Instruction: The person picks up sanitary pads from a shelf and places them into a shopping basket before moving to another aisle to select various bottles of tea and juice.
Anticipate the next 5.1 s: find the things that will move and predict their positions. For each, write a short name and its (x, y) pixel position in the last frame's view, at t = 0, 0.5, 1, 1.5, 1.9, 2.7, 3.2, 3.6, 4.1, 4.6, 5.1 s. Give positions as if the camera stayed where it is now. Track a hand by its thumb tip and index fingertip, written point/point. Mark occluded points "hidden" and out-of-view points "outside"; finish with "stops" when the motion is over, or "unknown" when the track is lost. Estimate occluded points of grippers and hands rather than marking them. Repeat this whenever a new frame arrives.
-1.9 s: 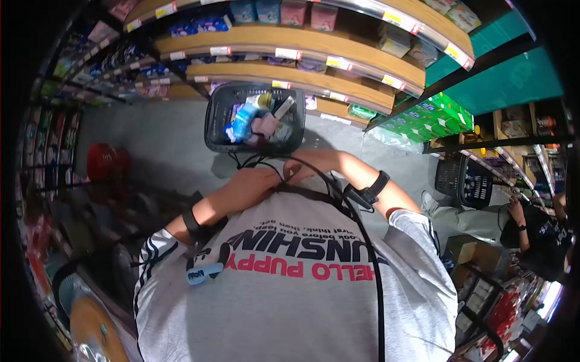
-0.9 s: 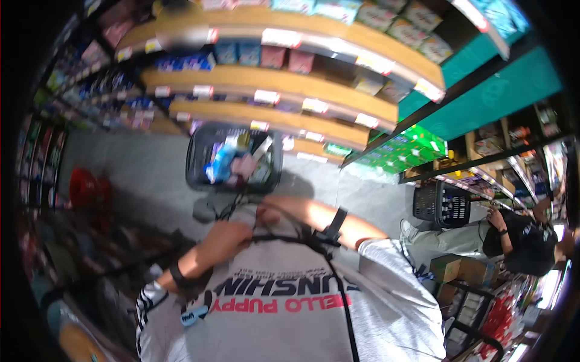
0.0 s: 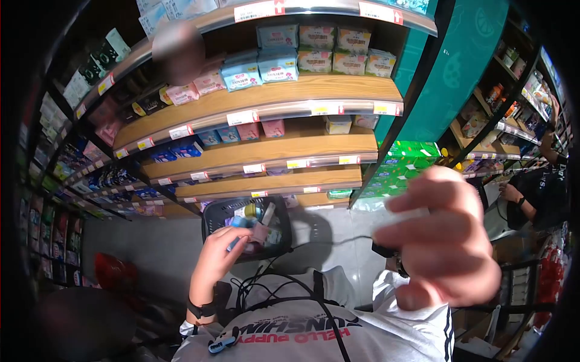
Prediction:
left hand: (245, 241)/(248, 236) (235, 251)/(237, 243) (261, 289)/(263, 281) (245, 247)/(250, 234) (258, 252)/(256, 243) (288, 301)/(276, 302) (290, 300)/(271, 302) (288, 303)/(270, 302) (288, 301)/(268, 299) (285, 300)/(265, 297) (268, 289)/(252, 289)
right hand: (383, 280)/(397, 247) outside (305, 263)/(322, 264) (355, 215)/(341, 208) (314, 255)/(311, 237) (312, 281)/(309, 273) (304, 285)/(300, 273) (306, 289)/(301, 280) (307, 295)/(306, 282) (302, 303)/(307, 284) (294, 288)/(294, 276)

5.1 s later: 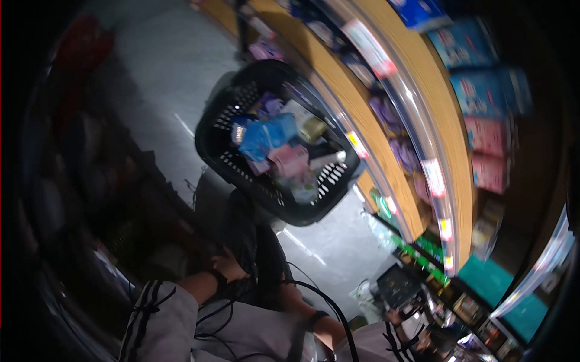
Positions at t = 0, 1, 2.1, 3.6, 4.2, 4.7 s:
navy sanitary pad pack with white cloud design: (359, 71) (359, 71) (276, 119) (256, 105) stops
left hand: (249, 276)/(223, 246) (233, 255)/(211, 230) (242, 259)/(217, 232) (236, 302)/(237, 296) (252, 326)/(246, 315) (236, 315)/(237, 307)
right hand: (275, 291)/(284, 273) (318, 89)/(324, 85) (283, 110)/(296, 116) (352, 300)/(351, 295) (326, 305)/(326, 299) (334, 303)/(334, 297)

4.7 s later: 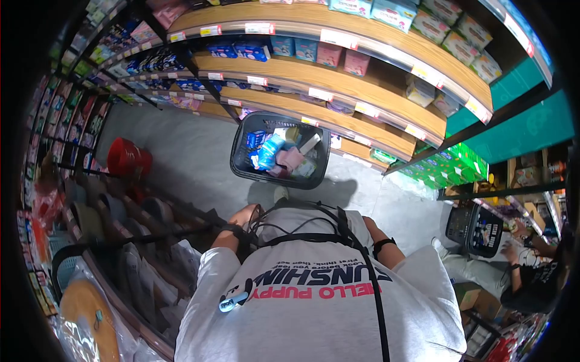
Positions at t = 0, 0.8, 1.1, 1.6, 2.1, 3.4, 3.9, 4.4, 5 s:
bright blue sanitary pad pack with figure print: (252, 51) (252, 51) (252, 51) (252, 50) (250, 50) (260, 134) stops
left hand: (261, 217)/(262, 214) (243, 175)/(243, 173) (221, 156)/(222, 154) (248, 195)/(246, 190) (246, 194)/(242, 189) (252, 191)/(246, 185) (257, 178)/(258, 178) (250, 196)/(252, 198) (259, 195)/(261, 199)
right hand: (358, 221)/(359, 221) (347, 202)/(347, 204) (294, 153)/(294, 154) (247, 55)/(247, 43) (242, 70)/(244, 59) (263, 156)/(268, 157) (343, 179)/(344, 179) (359, 233)/(359, 233) (339, 238)/(339, 238)

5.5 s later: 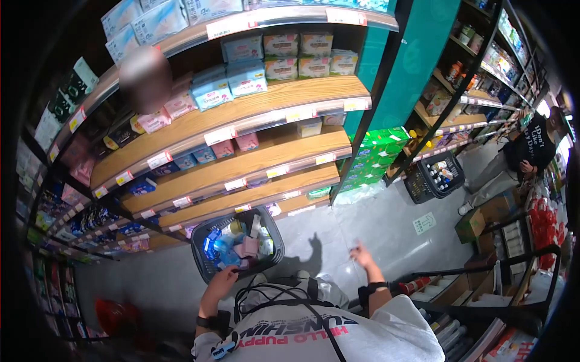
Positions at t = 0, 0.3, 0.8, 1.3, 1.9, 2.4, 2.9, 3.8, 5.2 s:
left hand: (236, 275)/(236, 269) (231, 282)/(231, 276) (238, 307)/(238, 309) (207, 291)/(209, 292) (173, 217)/(173, 210) (193, 157)/(184, 132) (196, 156)/(185, 132) (232, 199)/(232, 181) (195, 291)/(193, 280)
right hand: (351, 253)/(352, 244) (349, 240)/(350, 236) (317, 266)/(317, 266) (279, 261)/(281, 257) (266, 211)/(268, 200) (275, 134)/(273, 111) (276, 141)/(274, 117) (311, 253)/(311, 250) (298, 280)/(300, 280)

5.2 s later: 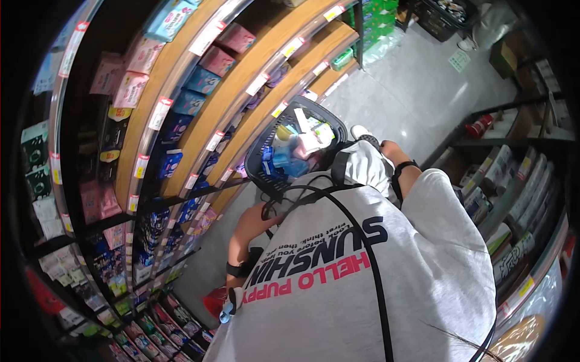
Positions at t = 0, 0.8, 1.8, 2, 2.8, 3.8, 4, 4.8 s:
left hand: (281, 218)/(273, 208) (270, 216)/(262, 217) (281, 225)/(281, 215) (282, 222)/(282, 212) (294, 221)/(296, 211) (379, 173)/(380, 165) (399, 171)/(394, 165) (419, 136)/(415, 131)
right hand: (378, 147)/(379, 147) (370, 148)/(375, 148) (171, 112)/(191, 104) (186, 322)/(158, 287) (155, 308)/(136, 300) unknown

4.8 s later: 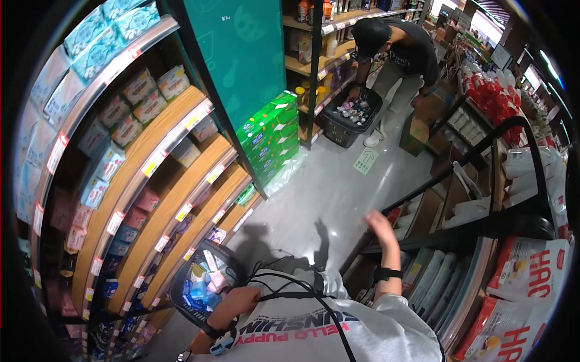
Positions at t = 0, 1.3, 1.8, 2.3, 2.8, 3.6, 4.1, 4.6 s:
left hand: (257, 303)/(255, 298) (363, 140)/(364, 139) (412, 115)/(409, 113) (435, 107)/(432, 107) (475, 124)/(474, 124) (444, 96)/(442, 96) (425, 81)/(423, 81) (420, 65)/(418, 68)
right hand: (368, 218)/(368, 213) (411, 166)/(411, 167) (431, 117)/(431, 118) (448, 180)/(449, 181) (479, 172)/(476, 174) (452, 130)/(451, 132) (418, 96)/(418, 98) (392, 74)/(392, 76)

